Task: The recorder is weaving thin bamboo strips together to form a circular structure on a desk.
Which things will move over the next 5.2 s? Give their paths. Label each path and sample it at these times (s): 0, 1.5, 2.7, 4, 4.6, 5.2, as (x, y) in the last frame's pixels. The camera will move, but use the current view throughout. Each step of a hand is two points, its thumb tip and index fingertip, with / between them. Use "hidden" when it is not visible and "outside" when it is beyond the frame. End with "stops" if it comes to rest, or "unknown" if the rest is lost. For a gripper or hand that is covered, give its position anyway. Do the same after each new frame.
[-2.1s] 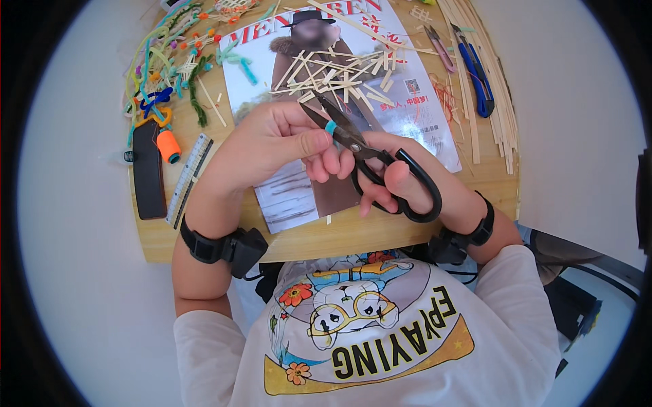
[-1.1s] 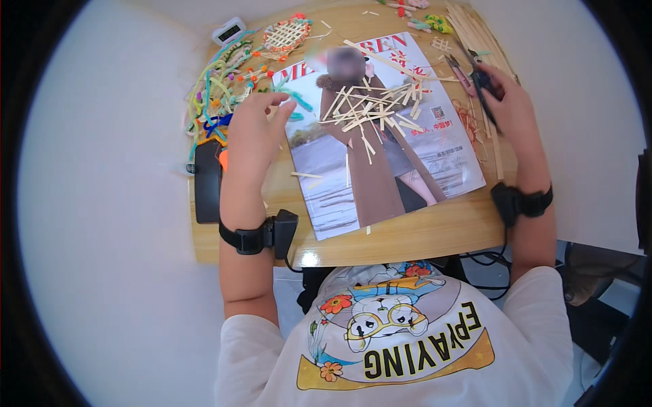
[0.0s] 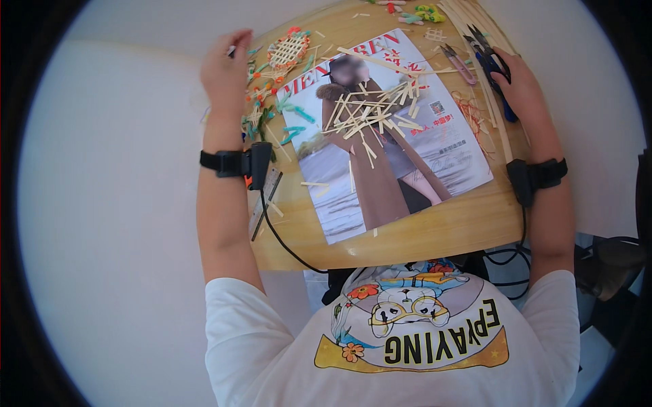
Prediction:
round woven bamboo disc: (288, 50) (292, 21) (378, 113) (372, 122) (374, 117) (338, 134)
left hand: (246, 38)/(247, 33) (290, 58)/(288, 49) (343, 129)/(347, 121) (333, 128)/(331, 117) (339, 132)/(335, 112) (315, 125)/(318, 116)
right hand: (495, 71)/(495, 46) (491, 59)/(487, 49) (415, 114)/(410, 106) (409, 136)/(402, 123) (415, 121)/(407, 113) (430, 101)/(422, 92)

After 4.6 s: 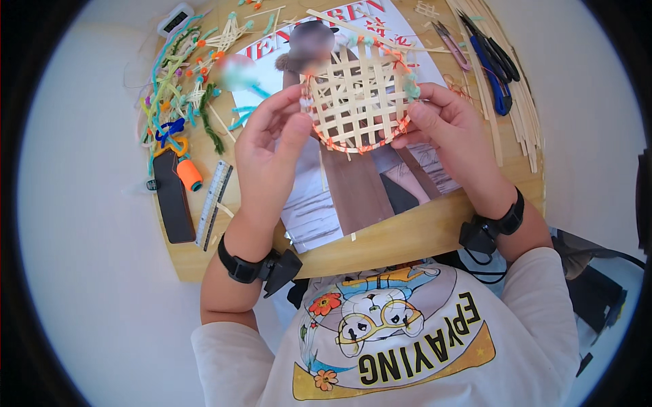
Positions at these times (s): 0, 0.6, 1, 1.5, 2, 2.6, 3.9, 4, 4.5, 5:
black scissors: (491, 49) (491, 49) (487, 44) (461, 73) (429, 96) (418, 118) (413, 137) (413, 137) (413, 138) (418, 139)
round woven bamboo disc: (359, 98) (303, 118) (324, 133) (323, 131) (342, 132) (291, 94) (308, 103) (309, 103) (307, 103) (315, 107)
left hand: (311, 116)/(302, 88) (276, 105)/(278, 93) (293, 106)/(294, 93) (298, 104)/(293, 88) (321, 121)/(311, 97) (286, 116)/(273, 88) (308, 124)/(303, 106) (307, 125)/(302, 105) (299, 124)/(296, 97) (312, 127)/(309, 108)
right hand: (408, 106)/(393, 94) (428, 85)/(418, 73) (490, 52)/(496, 37) (429, 89)/(424, 45) (391, 134)/(389, 83) (398, 148)/(387, 99) (377, 168)/(382, 138) (376, 173)/(383, 136) (378, 180)/(383, 140) (394, 183)/(381, 136)

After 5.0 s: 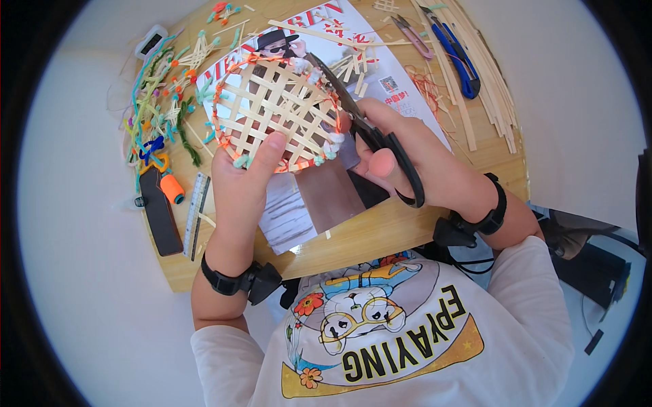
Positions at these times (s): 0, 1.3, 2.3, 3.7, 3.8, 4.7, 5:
black scissors: (367, 129) (364, 125) (444, 29) (465, 46) stops
round woven bamboo disc: (276, 113) (275, 113) (281, 107) (304, 105) (309, 106) (330, 85) (322, 94)
left hand: (273, 132)/(272, 114) (275, 131)/(272, 112) (278, 123)/(278, 110) (304, 132)/(291, 113) (307, 134)/(293, 115) (279, 118)/(283, 106) (271, 115)/(264, 91)
right hand: (348, 175)/(341, 133) (341, 172)/(341, 119) (442, 45)/(448, 21) (357, 107)/(341, 99) (352, 114)/(337, 107) (357, 100)/(348, 97) (351, 108)/(342, 105)

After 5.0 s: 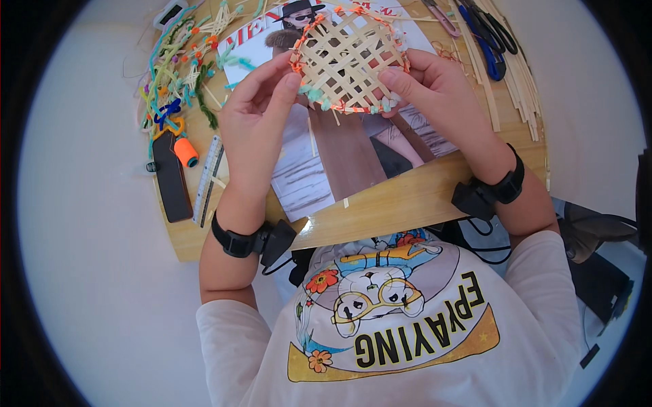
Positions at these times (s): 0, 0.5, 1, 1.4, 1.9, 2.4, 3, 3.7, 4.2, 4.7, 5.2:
round woven bamboo disc: (348, 60) (349, 56) (181, 31) (192, 24) stops
long bamboo strip: (342, 2) (342, 2) (342, 2) (342, 2) (342, 2) (342, 2) (342, 2) (342, 2) (342, 2) (341, 3) outside
left hand: (295, 75)/(289, 54) (307, 80)/(304, 71) (165, 59)/(179, 60) (177, 33)/(185, 36) (181, 108)/(174, 104) (209, 109)/(198, 111) (241, 86)/(235, 77) (312, 95)/(307, 71) (309, 112)/(304, 89) (312, 100)/(312, 90) (312, 99)/(315, 90)
right hand: (379, 72)/(368, 72) (385, 61)/(365, 63) (406, 36)/(374, 40) (403, 40)/(372, 40) (412, 36)/(381, 35) (413, 39)/(384, 36) (410, 44)/(381, 40) (405, 52)/(391, 26) (377, 107)/(360, 62) (382, 20)/(384, 7) outside

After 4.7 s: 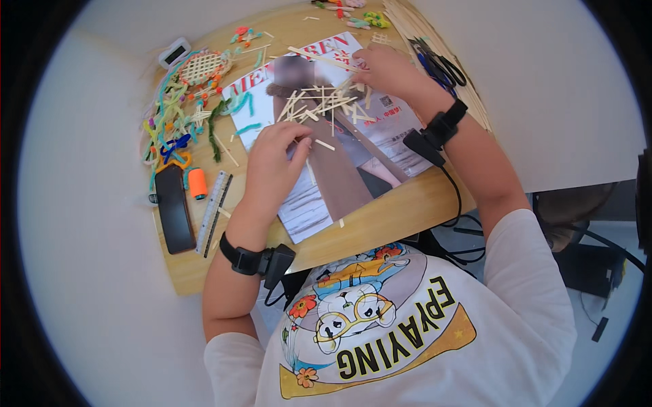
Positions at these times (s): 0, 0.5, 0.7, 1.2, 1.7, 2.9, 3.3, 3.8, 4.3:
long bamboo strip: (326, 59) (333, 15) (332, 38) (266, 45) hidden (337, 62) stops
pile of bamboo offcuts: (322, 104) (322, 104) (322, 104) (322, 104) (322, 104) (322, 104) (319, 94) (309, 96) (305, 92)
left hand: (306, 142)/(306, 133) (307, 141)/(308, 133) (307, 139)/(310, 132) (307, 135)/(308, 128) (310, 136)/(311, 131) (291, 129)/(289, 119) (311, 152)/(309, 123) (293, 136)/(288, 119) (320, 164)/(321, 127)
right hand: (357, 72)/(358, 61) (369, 36)/(372, 38) (361, 52)/(365, 51) (278, 42)/(276, 37) (277, 37)/(278, 35) (371, 81)/(362, 64) (363, 136)/(347, 103) (350, 94)/(339, 86) (332, 78)/(331, 73)

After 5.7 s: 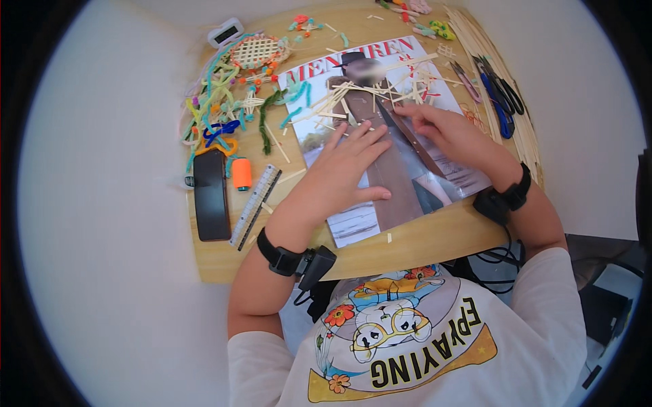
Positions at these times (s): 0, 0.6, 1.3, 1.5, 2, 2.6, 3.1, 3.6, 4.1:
short flat bamboo strip: hidden (397, 155) (392, 155) (390, 157) (391, 150) (394, 141) (394, 141) hidden hidden
thin bamboo strip: hidden hidden (330, 116) (328, 114) (327, 114) (392, 138) (388, 152) (389, 156) (380, 144)
left hand: (387, 197)/(388, 143) (322, 130)/(329, 116) (319, 124)/(311, 111) (316, 120)/(307, 109) (318, 109)/(311, 109) (365, 145)/(364, 140) (361, 155)/(361, 146) (363, 157)/(361, 151) (338, 125)/(335, 117)
right hand: (421, 134)/(406, 121) (407, 150)/(406, 145) (402, 158)/(402, 152) (401, 157)/(401, 151) (404, 176)/(401, 169) (427, 127)/(422, 115) (415, 150)/(405, 135) (426, 136)/(414, 107) (415, 161)/(407, 146)

